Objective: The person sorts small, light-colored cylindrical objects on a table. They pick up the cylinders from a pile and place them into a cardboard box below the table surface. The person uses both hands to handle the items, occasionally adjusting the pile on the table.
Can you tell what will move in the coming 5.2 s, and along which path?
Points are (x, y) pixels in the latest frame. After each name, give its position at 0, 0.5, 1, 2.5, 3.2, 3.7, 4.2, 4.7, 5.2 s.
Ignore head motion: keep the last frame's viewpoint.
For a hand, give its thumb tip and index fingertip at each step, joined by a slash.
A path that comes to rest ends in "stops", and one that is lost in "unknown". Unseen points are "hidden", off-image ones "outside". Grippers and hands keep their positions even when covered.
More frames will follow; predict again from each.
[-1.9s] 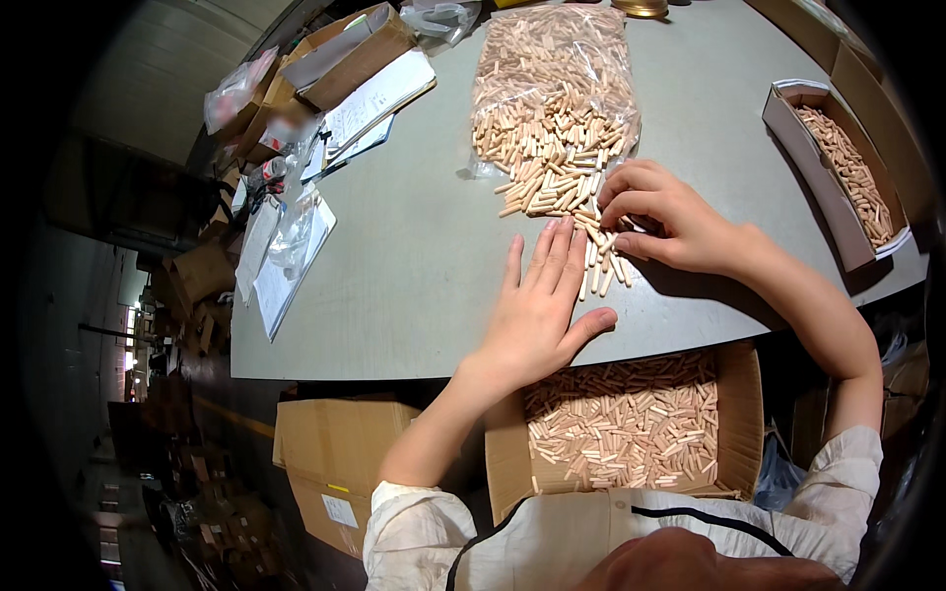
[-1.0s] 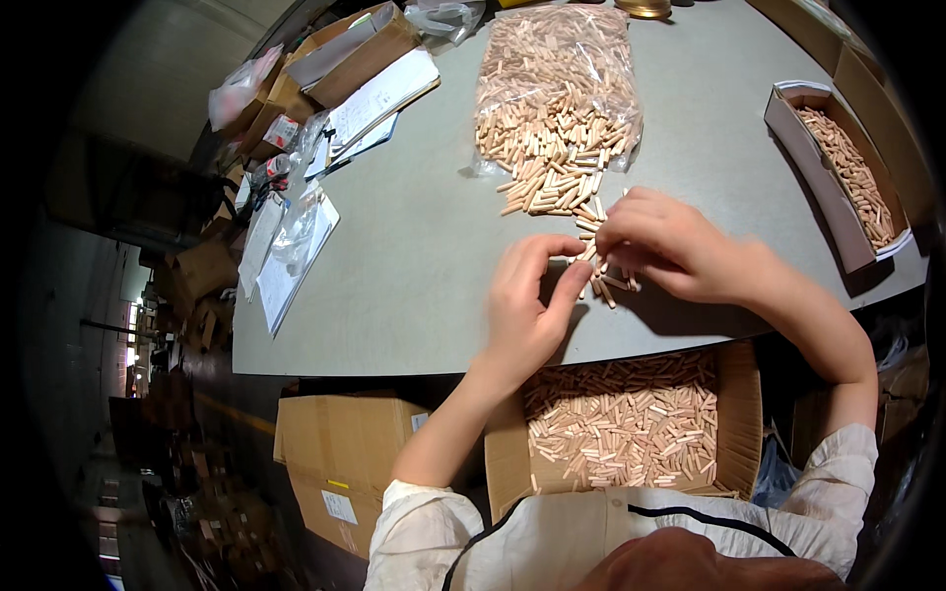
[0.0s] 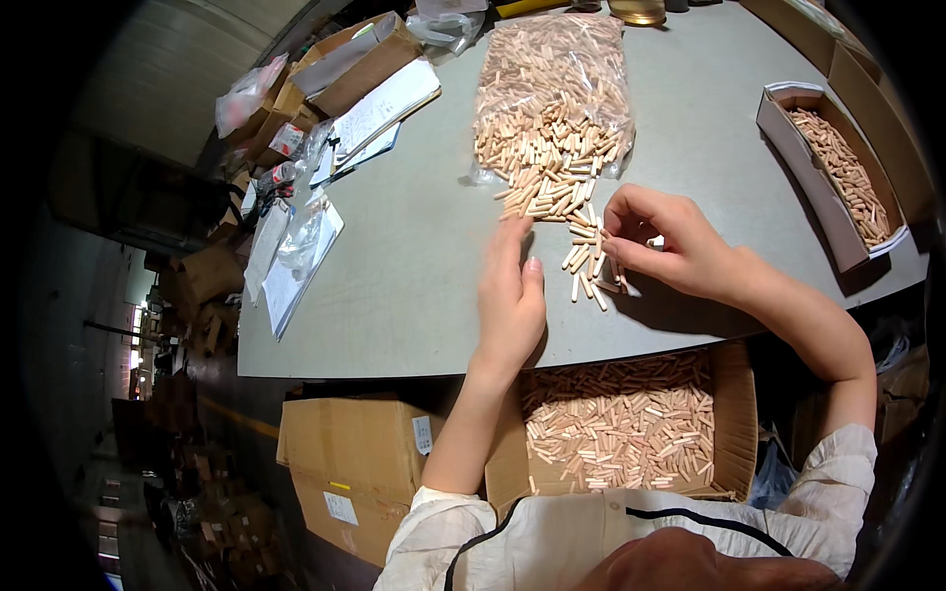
wooden dowel: hidden hidden hidden hidden hidden (628, 279) (608, 285) (605, 286) (597, 293)
left hand: (533, 260)/(528, 222) (540, 261)/(556, 243) (539, 261)/(556, 242) (536, 261)/(552, 247) (537, 262)/(552, 246) (578, 274)/(575, 257) (594, 292)/(595, 288) (593, 297)/(594, 293) (584, 289)/(587, 285)
right hand: (609, 250)/(617, 236) (657, 201)/(651, 191) (658, 203)/(619, 194) (666, 262)/(662, 255) (672, 295)/(672, 279) (647, 288)/(648, 272) (627, 275)/(614, 264) (620, 282)/(614, 276) (615, 285)/(612, 282)

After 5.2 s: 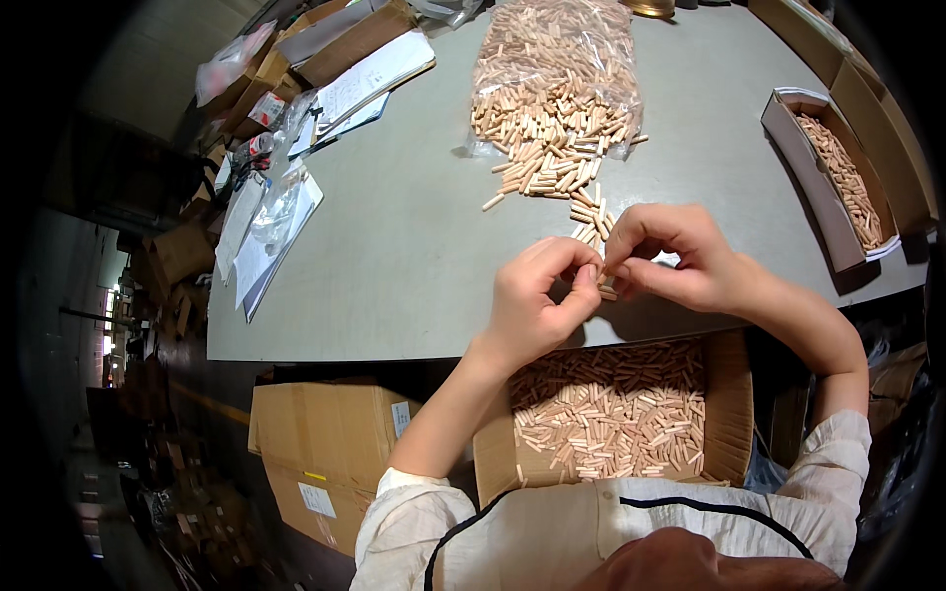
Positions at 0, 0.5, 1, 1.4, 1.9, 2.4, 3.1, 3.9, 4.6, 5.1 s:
small bunch of wooden dowels: (593, 229) (593, 229) (593, 229) (593, 229) (603, 245) (606, 257) (596, 267) (586, 268) (614, 258) (614, 258)
wooden dowel: (603, 275) (699, 110) (767, 92) hidden hidden hidden hidden hidden hidden hidden
wooden dowel: hidden hidden hidden hidden hidden hidden hidden (594, 255) (819, 113) hidden
left hand: (588, 270)/(591, 267) (529, 251)/(538, 271) (353, 333)/(368, 348) (396, 306)/(374, 281) (564, 265)/(555, 196) (488, 231)/(492, 196) (550, 266)/(563, 254) (517, 239)/(537, 214) (535, 244)/(550, 206) (529, 245)/(549, 208)
right hand: (624, 268)/(620, 264) (715, 117)/(713, 104) (785, 83)/(778, 81) (780, 94)/(771, 77) (630, 218)/(595, 189) (681, 202)/(656, 181) (620, 258)/(606, 245) (611, 256)/(608, 242) (821, 98)/(823, 90) (666, 197)/(626, 184)

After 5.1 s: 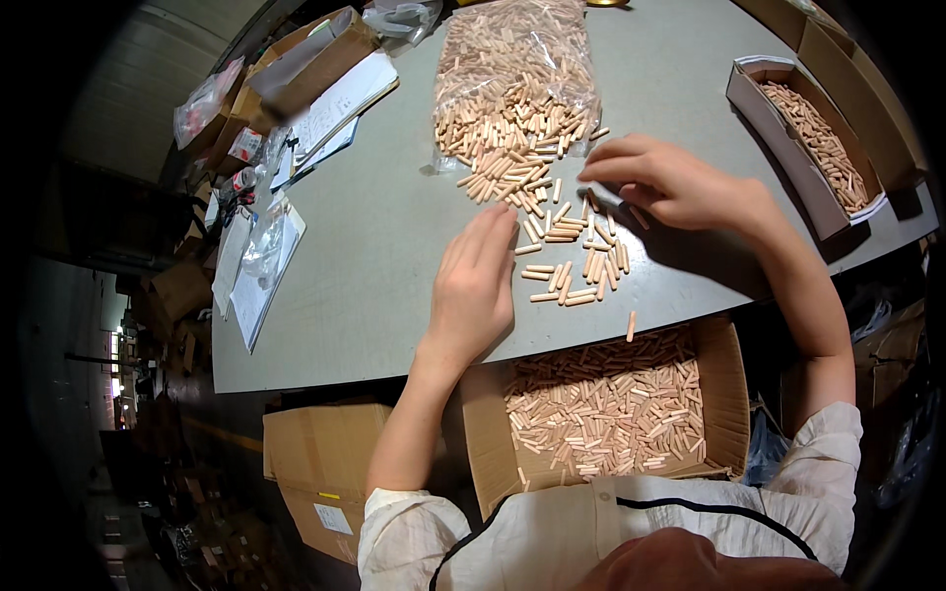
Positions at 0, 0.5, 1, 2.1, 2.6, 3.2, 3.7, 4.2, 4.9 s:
small bunch of wooden dowels: (581, 253) (581, 253) (581, 253) (562, 323) hidden hidden hidden hidden hidden
pile of wooden dowels: (507, 174) (507, 174) (507, 174) (507, 174) (507, 174) (552, 230) (537, 246) (543, 261) (559, 284)
wooden dowel: (631, 325) (631, 325) (627, 345) hidden hidden hidden hidden hidden hidden
left hand: (500, 255)/(514, 216) (497, 265)/(518, 234) (493, 272)/(527, 254) (524, 332)/(592, 293) (473, 231)/(500, 207) (561, 294)/(553, 216) (503, 332)/(446, 256) (539, 327)/(476, 217) (493, 285)/(504, 204)
right hand: (632, 188)/(589, 180) (660, 188)/(636, 177) (673, 320)/(631, 314) (633, 288)/(601, 287) (623, 333)/(582, 335) (618, 171)/(600, 168) (584, 243)/(550, 192) (596, 171)/(572, 144) (600, 164)/(554, 204)

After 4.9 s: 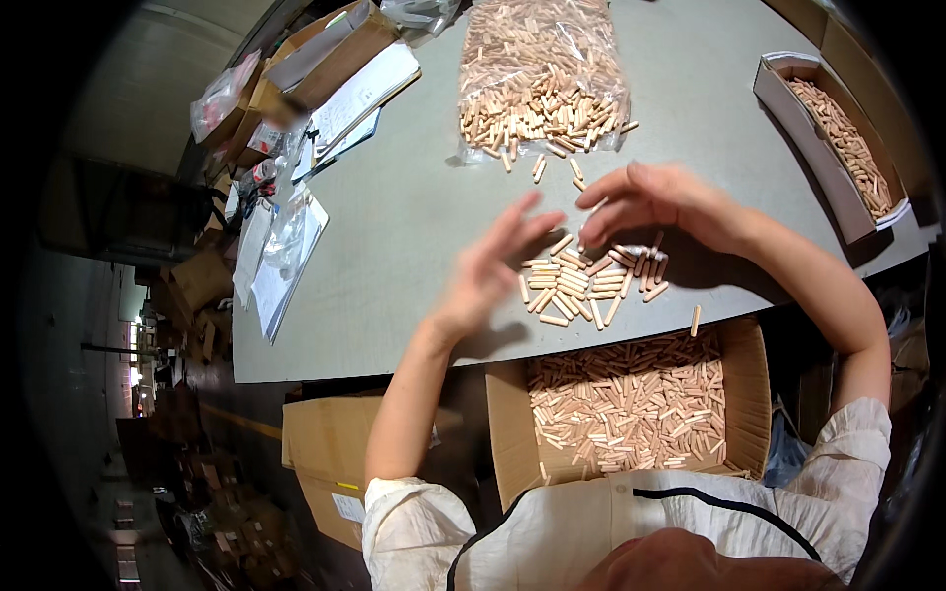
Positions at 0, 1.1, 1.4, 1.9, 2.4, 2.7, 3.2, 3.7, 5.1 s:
pile of wooden dowels: (590, 279) (619, 339) hidden hidden hidden hidden hidden hidden hidden
large bunch of wooden dowels: hidden hidden hidden hidden (520, 118) (516, 115) (576, 141) (594, 211) (562, 240)
left hand: (524, 278)/(534, 196) (536, 376)/(565, 278) (553, 206)/(544, 167) (638, 280)/(664, 232) (551, 209)/(576, 214) (503, 110)/(499, 99) (576, 163)/(566, 129) (599, 293)/(589, 225) (450, 192)/(476, 175)
right hand: (634, 158)/(586, 197) (644, 100)/(624, 130) (643, 97)/(621, 122) (633, 99)/(619, 133) (648, 91)/(633, 118) (641, 97)/(628, 118) (636, 105)/(626, 129) (635, 137)/(627, 152) (635, 335)/(576, 254)

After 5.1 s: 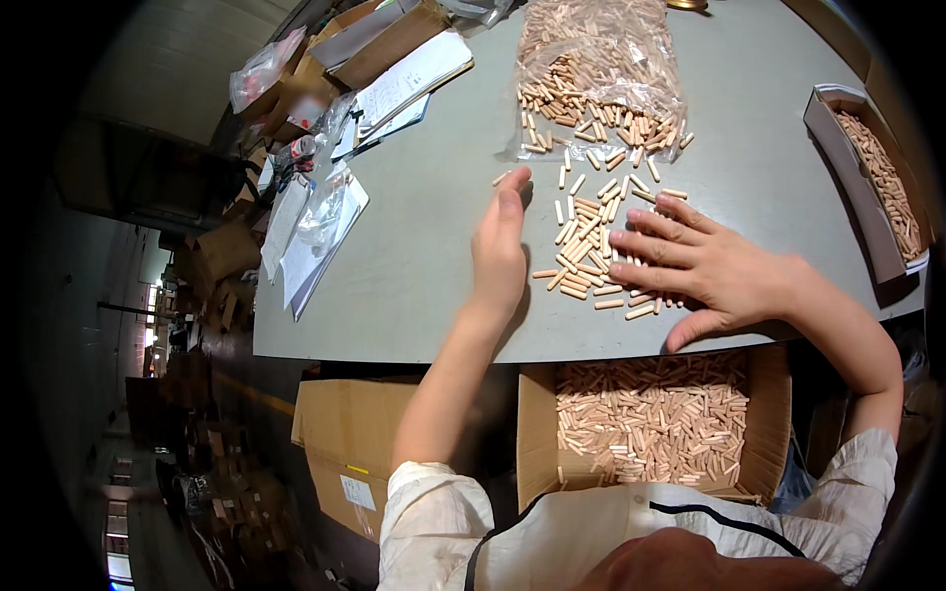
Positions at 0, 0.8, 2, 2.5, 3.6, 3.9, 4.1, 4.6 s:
large bunch of wooden dowels: (609, 248) (650, 252) (633, 254) (641, 254) (629, 253) stops
wooden dowel: (501, 179) (501, 179) (501, 179) (501, 179) (501, 179) (479, 136) hidden hidden
wooden dowel: hidden (674, 180) (674, 180) (674, 178) (766, 62) (846, 87) hidden hidden
left hand: (501, 187)/(525, 172) (630, 297)/(620, 202) (591, 262)/(587, 213) (603, 266)/(599, 259) (516, 185)/(512, 165) (491, 150)/(479, 128) (504, 157)/(496, 136) (542, 192)/(552, 158)
right hand: (671, 350)/(621, 263) (711, 128)/(681, 126) (701, 147)/(683, 143) (695, 175)/(687, 168) (775, 77)/(782, 71) (849, 85)/(856, 91) (850, 92)/(855, 90) (697, 179)/(673, 156)

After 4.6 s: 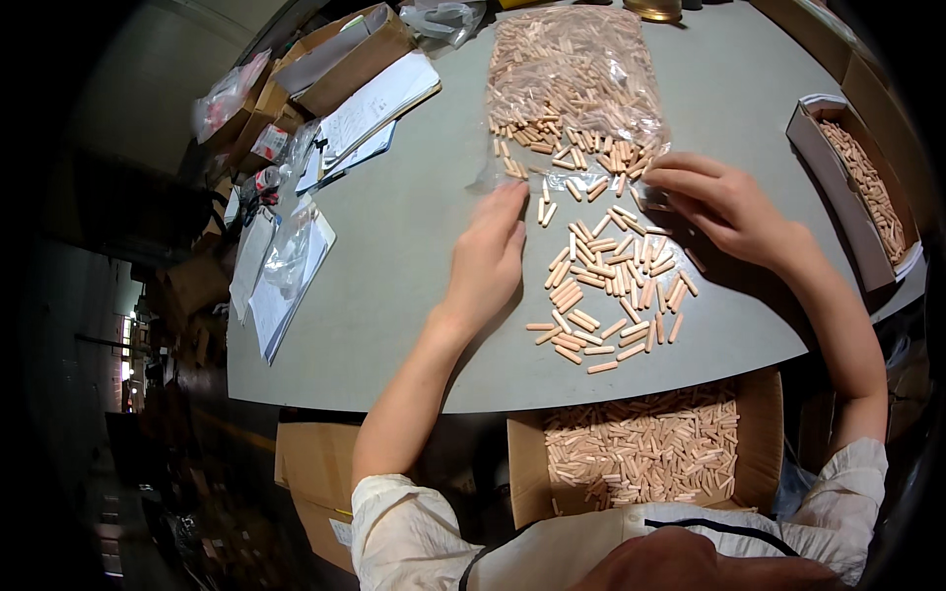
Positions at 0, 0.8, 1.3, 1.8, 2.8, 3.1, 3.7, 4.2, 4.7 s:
large bunch of wooden dowels: (615, 288) (615, 288) (622, 296) (615, 296) (615, 299) (615, 299) (626, 298) (621, 307) (615, 309)
wooden dowel: hidden hidden hidden hidden (644, 241) (797, 70) hidden hidden hidden
left hand: (519, 226)/(528, 189) (538, 229)/(552, 208) (596, 286)/(572, 199) (568, 255)/(568, 244) (561, 222)/(571, 212) (520, 207)/(535, 183) (576, 258)/(605, 232) (561, 244)/(582, 222) (566, 245)/(583, 228)
right hand: (681, 206)/(656, 183) (696, 178)/(670, 162) (684, 217)/(656, 190) (677, 218)/(656, 203) (656, 241)/(666, 228) (802, 84)/(806, 81) (713, 193)/(694, 179) (694, 237)/(664, 233) (686, 270)/(642, 276)

